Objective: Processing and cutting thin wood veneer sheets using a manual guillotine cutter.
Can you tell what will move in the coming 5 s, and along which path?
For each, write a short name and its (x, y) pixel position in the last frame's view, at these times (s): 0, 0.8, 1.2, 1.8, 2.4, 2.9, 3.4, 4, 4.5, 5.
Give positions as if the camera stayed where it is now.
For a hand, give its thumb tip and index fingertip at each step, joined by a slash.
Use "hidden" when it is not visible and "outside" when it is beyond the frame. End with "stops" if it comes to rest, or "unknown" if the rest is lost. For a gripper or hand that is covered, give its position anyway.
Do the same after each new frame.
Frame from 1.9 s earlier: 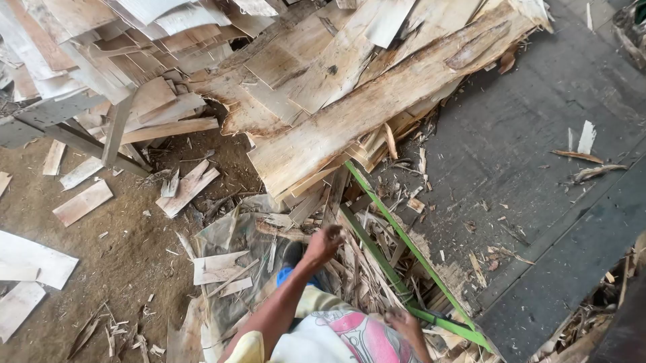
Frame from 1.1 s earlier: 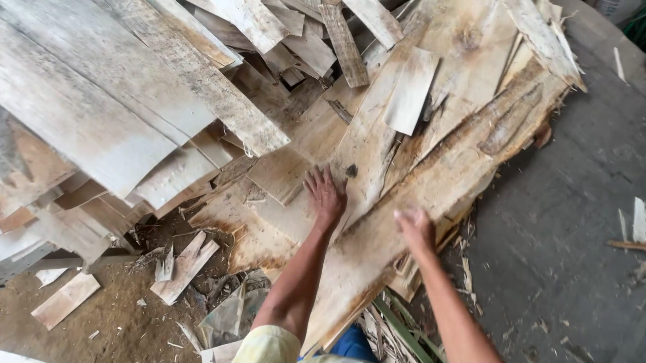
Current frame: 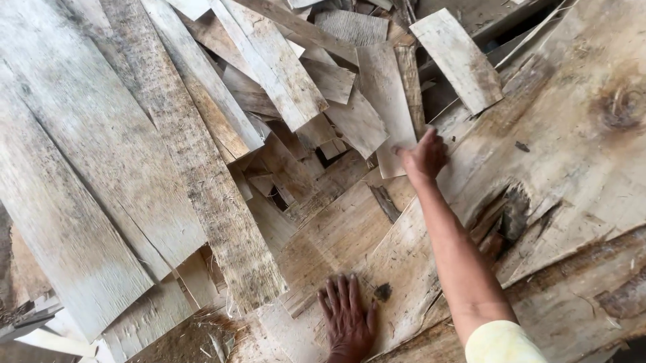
long bark-edged veneer strip: (555, 308) (555, 308) (555, 308) (555, 308) (555, 308) (502, 339) (487, 362) outside outside outside
small white rectangular veneer piece: (387, 106) (337, 58) (337, 58) hidden hidden hidden hidden hidden hidden hidden
pale stained rectangular veneer piece: (456, 61) (456, 61) (442, 73) hidden hidden hidden hidden hidden hidden hidden
left hand: (374, 303)/(350, 276) (361, 306)/(336, 282) (359, 306)/(336, 280) (374, 305)/(349, 277) (389, 332)/(374, 297) outside outside outside outside outside
right hand: (392, 148)/(426, 132) (389, 102)/(409, 79) (430, 121)/(451, 105) unknown

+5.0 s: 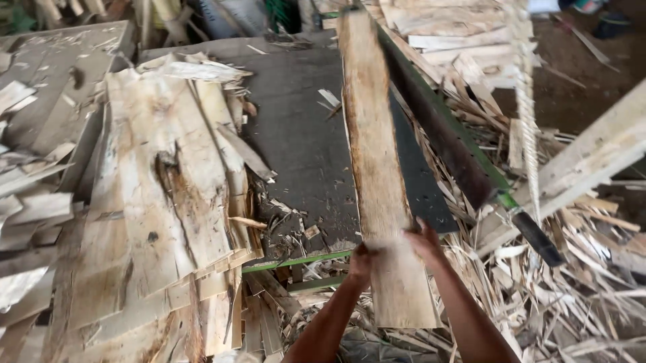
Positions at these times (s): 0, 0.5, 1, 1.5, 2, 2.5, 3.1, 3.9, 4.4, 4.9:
long bark-edged veneer strip: (378, 166) (383, 187) (399, 164) (394, 140) (385, 135) (383, 139) (368, 147) (365, 124) (363, 149) (389, 144)
green guillotine blade arm with handle: (444, 126) (444, 126) (453, 98) (434, 101) (429, 107) (426, 109) (418, 123) (442, 112) stops
braided rope: (525, 106) (525, 106) (449, 112) (399, 190) (427, 205) (490, 177) (433, 237) (378, 214) (356, 211) (351, 210)
left hand: (370, 249)/(375, 243) (399, 269)/(380, 251) (423, 238)/(408, 229) (424, 219)/(402, 206) (405, 197)/(390, 187) (400, 189)/(384, 179) (382, 209)/(371, 193) (387, 211)/(383, 199) (386, 228)/(374, 226) (411, 229)/(400, 206)
right hand: (400, 233)/(419, 217) (503, 247)/(488, 243) (517, 220)/(513, 200) (494, 229)/(494, 214) (492, 222)/(492, 212) (488, 218)/(489, 207) (474, 237)/(477, 225) (497, 224)/(501, 214) (495, 226)/(495, 209) (499, 219)/(500, 207)

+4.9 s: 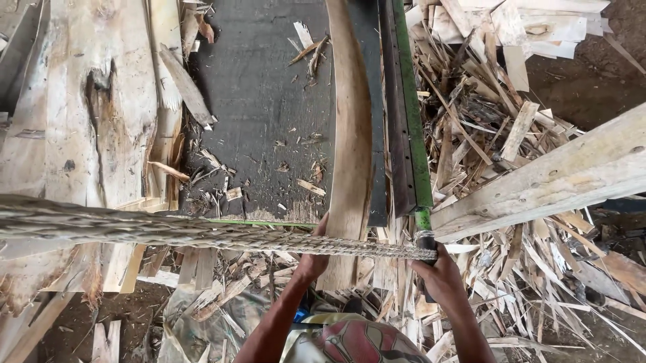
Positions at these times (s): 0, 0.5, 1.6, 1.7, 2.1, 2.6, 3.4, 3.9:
long bark-edged veneer strip: (351, 131) (355, 141) (356, 131) (360, 125) (360, 117) (362, 115) (350, 147) (346, 155)
green guillotine blade arm with handle: (406, 111) (404, 108) (394, 112) (393, 116) (404, 114) (395, 122) (405, 136) (405, 142)
braided rope: (212, 232) (218, 239) (243, 314) (235, 304) (394, 298) (298, 308) (311, 311) (252, 308)
left hand: (328, 239)/(323, 213) (342, 267)/(335, 277) (350, 222)/(337, 198) (353, 217)/(341, 193) (356, 194)/(344, 172) (358, 195)/(350, 171) (350, 237)/(335, 219) (349, 245)/(350, 242)
right hand: (411, 261)/(424, 244) (411, 261)/(422, 242) (408, 252)/(416, 245) (402, 259)/(414, 251) (418, 245)/(425, 235) (402, 258)/(411, 247) (424, 257)/(415, 246) (376, 229)/(371, 234)

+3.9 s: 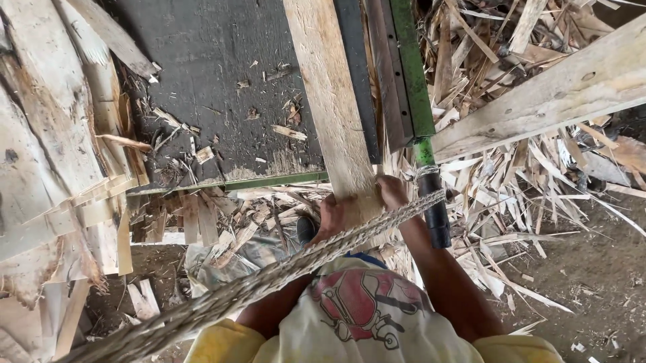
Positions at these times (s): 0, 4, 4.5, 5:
long bark-edged veneer strip: (331, 96) (338, 71) (336, 33) outside
left hand: (352, 199)/(352, 195) (336, 145)/(335, 141) (335, 141)/(326, 123) (266, 153)/(235, 130)

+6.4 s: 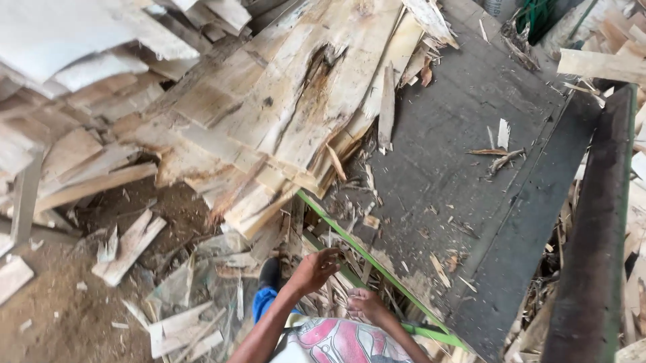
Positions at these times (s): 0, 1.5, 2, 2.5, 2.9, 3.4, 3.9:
short veneer piece with ragged end: (429, 20) (429, 20) (429, 20) (429, 20) (407, 47) (416, 186) (428, 208)
narrow grey pointed veneer scrap: (387, 108) (380, 118) (374, 127) stops
left hand: (337, 267)/(337, 251) (324, 167)/(307, 144) (344, 145)/(333, 124) (340, 153)/(325, 135) (342, 150)/(325, 133) (353, 134)/(338, 117) (268, 168)/(247, 152)
right hand: (349, 301)/(348, 294) (365, 165)/(382, 157) (384, 138)/(395, 128) (404, 90)/(408, 77) (402, 91)/(406, 75) (430, 235)/(434, 231) (363, 212)/(370, 206)

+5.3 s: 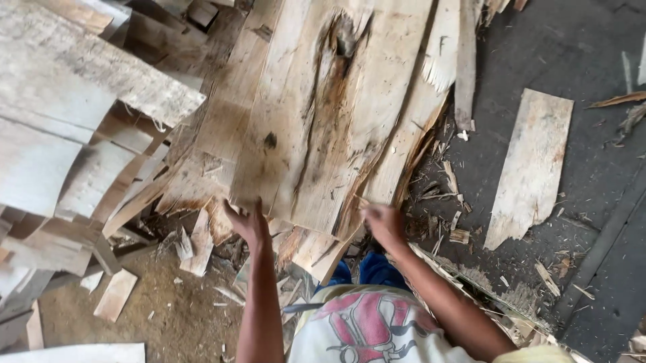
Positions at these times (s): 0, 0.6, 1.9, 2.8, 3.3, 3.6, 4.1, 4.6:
short veneer piece with ragged end: (530, 166) (530, 166) (523, 147) (460, 224) (484, 273) (525, 254) (551, 221) (554, 221)
wide veneer sheet with dark split: (338, 50) (351, 58) (303, 65) stops
left hand: (260, 197)/(224, 196) (266, 192)/(270, 190) (246, 249)/(214, 246) (431, 265)/(435, 252) (497, 264)/(488, 248) (520, 260)/(513, 254) (551, 227)/(537, 225) (546, 223)/(524, 219)
right hand: (364, 212)/(368, 213) (390, 187)/(401, 198) (482, 218)/(497, 213) (459, 341)/(487, 333) (497, 360)/(492, 351) outside outside outside

